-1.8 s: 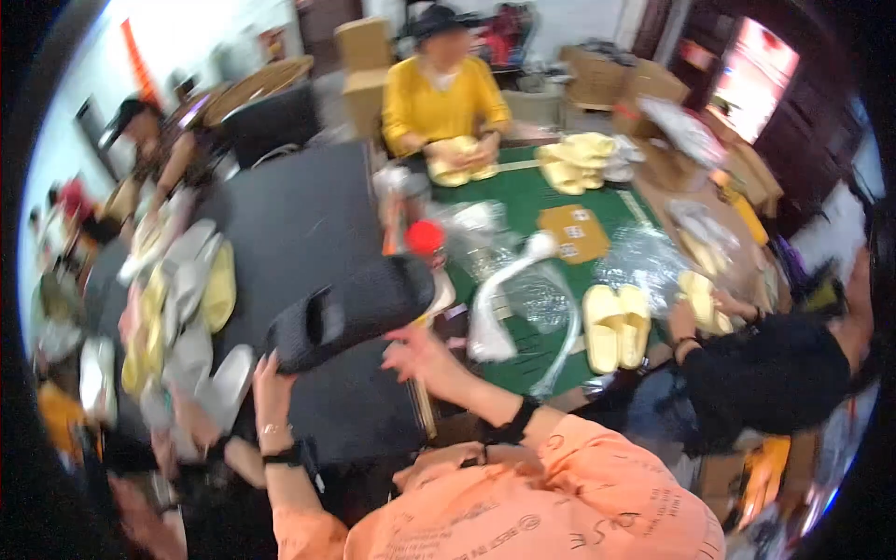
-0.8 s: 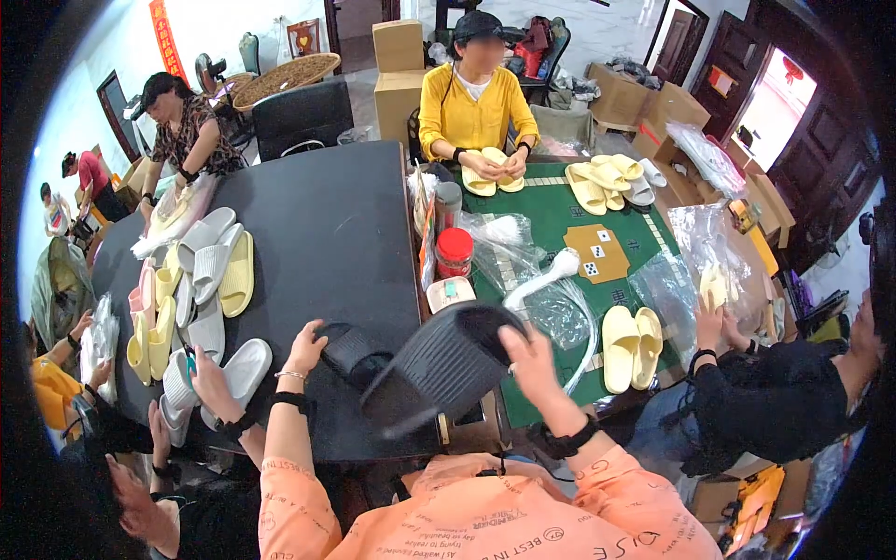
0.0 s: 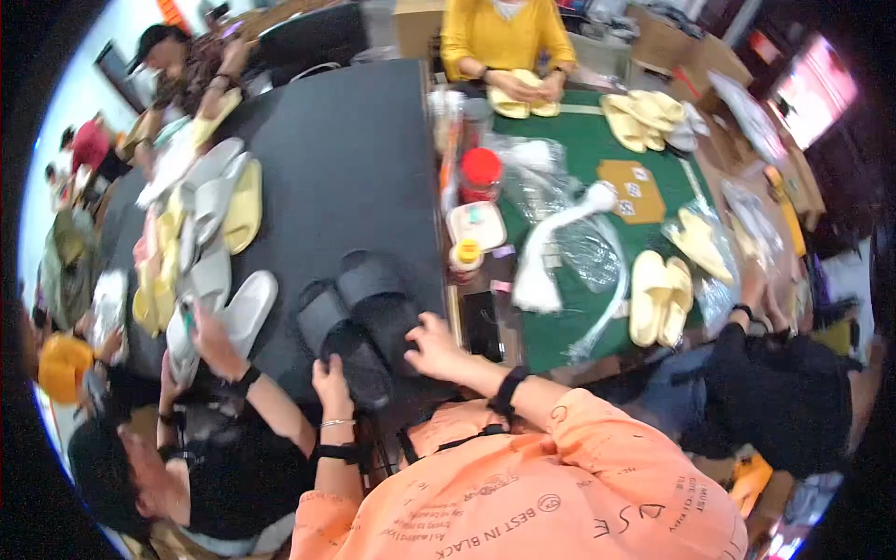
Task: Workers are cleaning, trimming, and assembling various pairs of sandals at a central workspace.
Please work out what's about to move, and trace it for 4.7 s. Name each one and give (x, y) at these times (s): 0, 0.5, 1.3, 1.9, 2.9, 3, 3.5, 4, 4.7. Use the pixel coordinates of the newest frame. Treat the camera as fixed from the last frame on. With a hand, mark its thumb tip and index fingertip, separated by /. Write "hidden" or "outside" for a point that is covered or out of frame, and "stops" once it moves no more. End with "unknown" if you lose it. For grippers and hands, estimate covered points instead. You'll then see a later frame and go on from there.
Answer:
black slide sandal: (343, 344) (359, 334) stops
black slide sandal: (382, 308) (411, 298) stops
thin bundle of clear plastic ties: (619, 287) (619, 287) (618, 305) (614, 308) (613, 298) (610, 299) (625, 304) stops
single clear plastic tie: hidden hidden hidden hidden (603, 347) (596, 366) (541, 391) (427, 365) (368, 316)
left hand: (333, 356)/(330, 355) (398, 332)/(385, 313) (556, 371)/(552, 363) (561, 366)/(563, 352) (590, 376)/(584, 381) (577, 388)/(570, 392) (513, 398)/(500, 400) (423, 358)/(413, 360) (345, 260)/(348, 260)
right hand: (411, 354)/(412, 337) (572, 346)/(580, 352) (570, 359)/(575, 373) (579, 349)/(580, 354) (601, 313)/(595, 313) (605, 307)/(599, 308) (601, 289)/(598, 282) (445, 364)/(443, 372) (397, 365)/(391, 369)

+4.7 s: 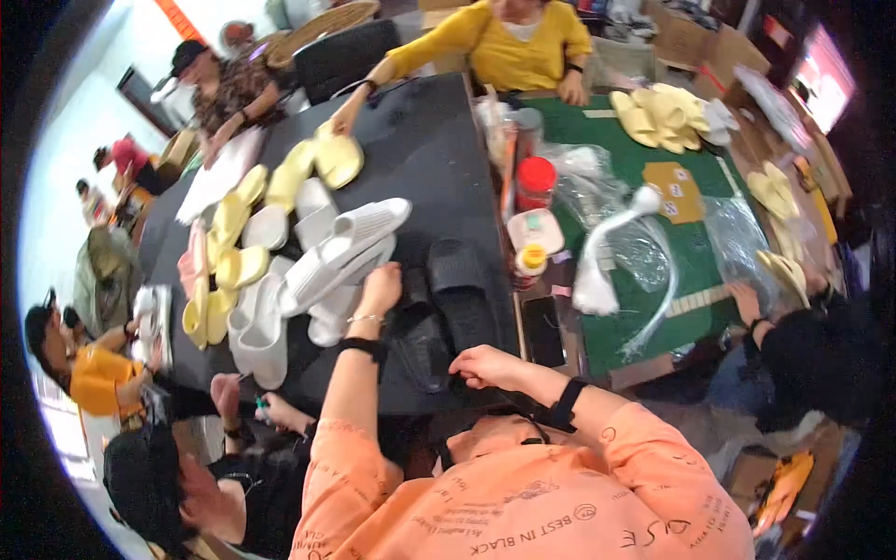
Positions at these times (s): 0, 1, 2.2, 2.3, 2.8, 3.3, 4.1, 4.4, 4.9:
single clear plastic tie: (423, 322) (421, 301) hidden hidden hidden hidden hidden hidden (427, 263)
left hand: (396, 269)/(398, 270) (388, 270)/(395, 257) (422, 265)/(423, 257) (405, 261)/(406, 254) (401, 253)/(399, 241) (404, 251)/(408, 241) (406, 256)/(410, 262) (403, 265)/(408, 271) (420, 264)/(425, 262)
right hand: (456, 368)/(449, 372) (451, 349)/(443, 349) (451, 331)/(452, 327) (429, 301)/(431, 284) (413, 271)/(412, 274) (413, 266)/(402, 269) (428, 267)/(431, 255) (420, 268)/(421, 273) (434, 271)/(435, 272)

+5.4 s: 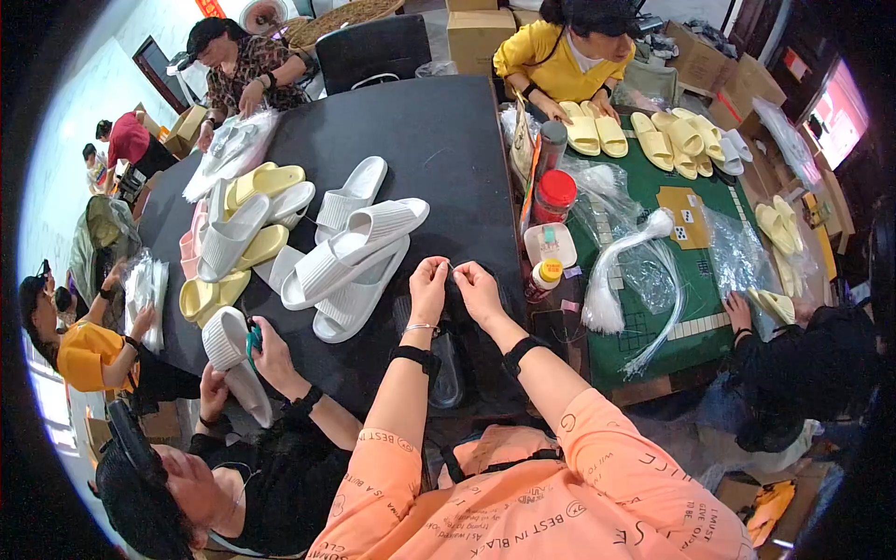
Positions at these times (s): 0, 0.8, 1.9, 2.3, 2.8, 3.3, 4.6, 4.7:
black slide sandal: (442, 364) (442, 364) (442, 364) (442, 364) (442, 364) (584, 255) (702, 313) (707, 317)
black slide sandal: (479, 343) (479, 343) (479, 343) (479, 343) (479, 343) (631, 257) (721, 333) (724, 340)
white ribbed slide sandal: (329, 267) (329, 267) (329, 267) (329, 267) (329, 267) (329, 267) (370, 199) (386, 194)
white ribbed slide sandal: (378, 231) (378, 231) (378, 231) (378, 231) (378, 231) (378, 231) (431, 199) (440, 193)
left hand: (445, 263)/(448, 263) (452, 263)/(455, 263) (438, 265)/(441, 269) (435, 266)/(439, 271) (436, 267)/(438, 268) (412, 277)/(416, 269) (434, 193)/(448, 195) (425, 192)/(438, 191)
right hand: (457, 273)/(457, 274) (459, 270)/(459, 275) (446, 270)/(443, 272) (445, 270)/(443, 272) (431, 345)/(430, 327) (598, 298)/(604, 297) (687, 366)/(688, 360) (685, 366)/(686, 360)

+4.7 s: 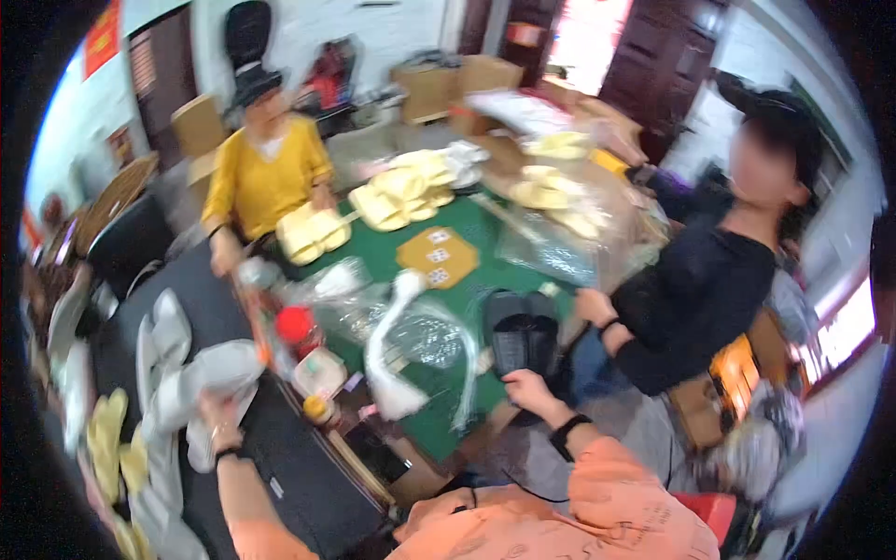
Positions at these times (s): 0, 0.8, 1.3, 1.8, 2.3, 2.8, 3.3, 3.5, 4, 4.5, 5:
white ribbed slide sandal: (185, 392) (332, 456) (318, 428) (264, 516) (282, 498) stops
white ribbed slide sandal: (224, 368) (348, 355) (375, 383) (301, 448) (313, 474) stops
thin bundle of clear plastic ties: (470, 361) (470, 361) (470, 361) (470, 361) (470, 361) (470, 361) (477, 345) (479, 342) (478, 341) (467, 340) (481, 362)
single clear plastic tie: hidden hidden hidden hidden hidden hidden hidden hidden (476, 402) (418, 462) (322, 501)
left hand: (209, 376)/(220, 369) (307, 457)/(321, 436) (280, 470)/(305, 448) (214, 510)/(216, 499) (243, 484)/(230, 485) (440, 458)/(437, 454) (462, 414)/(455, 407) (460, 409)/(459, 411) (474, 436)/(471, 435) (389, 495)/(386, 496) (302, 509)/(298, 506)
right hand: (517, 386)/(515, 379) (359, 391)/(328, 389) (346, 471)/(330, 429) (316, 460)/(307, 450) (370, 468)/(364, 458) (477, 405)/(485, 408) (468, 405)/(476, 414) (460, 396)/(465, 410) (470, 357)/(469, 352) (453, 347)/(452, 341) (358, 512)/(356, 515)

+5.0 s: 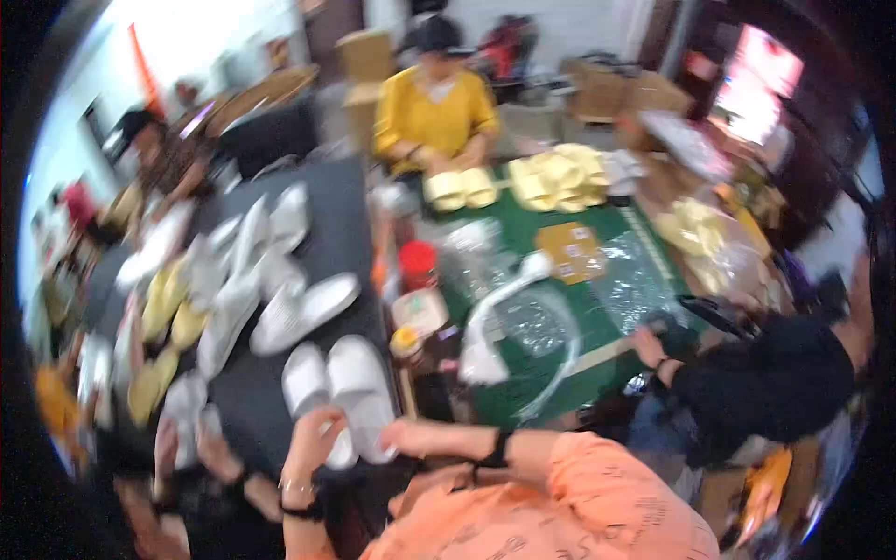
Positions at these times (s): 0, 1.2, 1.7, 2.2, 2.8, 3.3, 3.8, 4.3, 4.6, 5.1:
single clear plastic tie: (361, 424) hidden hidden (353, 381) hidden hidden hidden (332, 350) hidden hidden
left hand: (340, 422)/(337, 418) (376, 322)/(373, 325) (330, 325)/(329, 329) (306, 359)/(302, 353) (338, 356)/(338, 355) (344, 352)/(343, 357) (327, 340)/(329, 347) (314, 344)/(327, 338) (310, 348)/(317, 338) (331, 361)/(328, 348)
right hand: (388, 448)/(384, 450) (325, 412)/(326, 407) (264, 387)/(267, 387) (402, 428)/(403, 427) (358, 446)/(360, 444) (345, 401)/(349, 404) (342, 379)/(345, 369) (341, 354)/(340, 356) (318, 364)/(308, 367) (329, 346)/(331, 346)

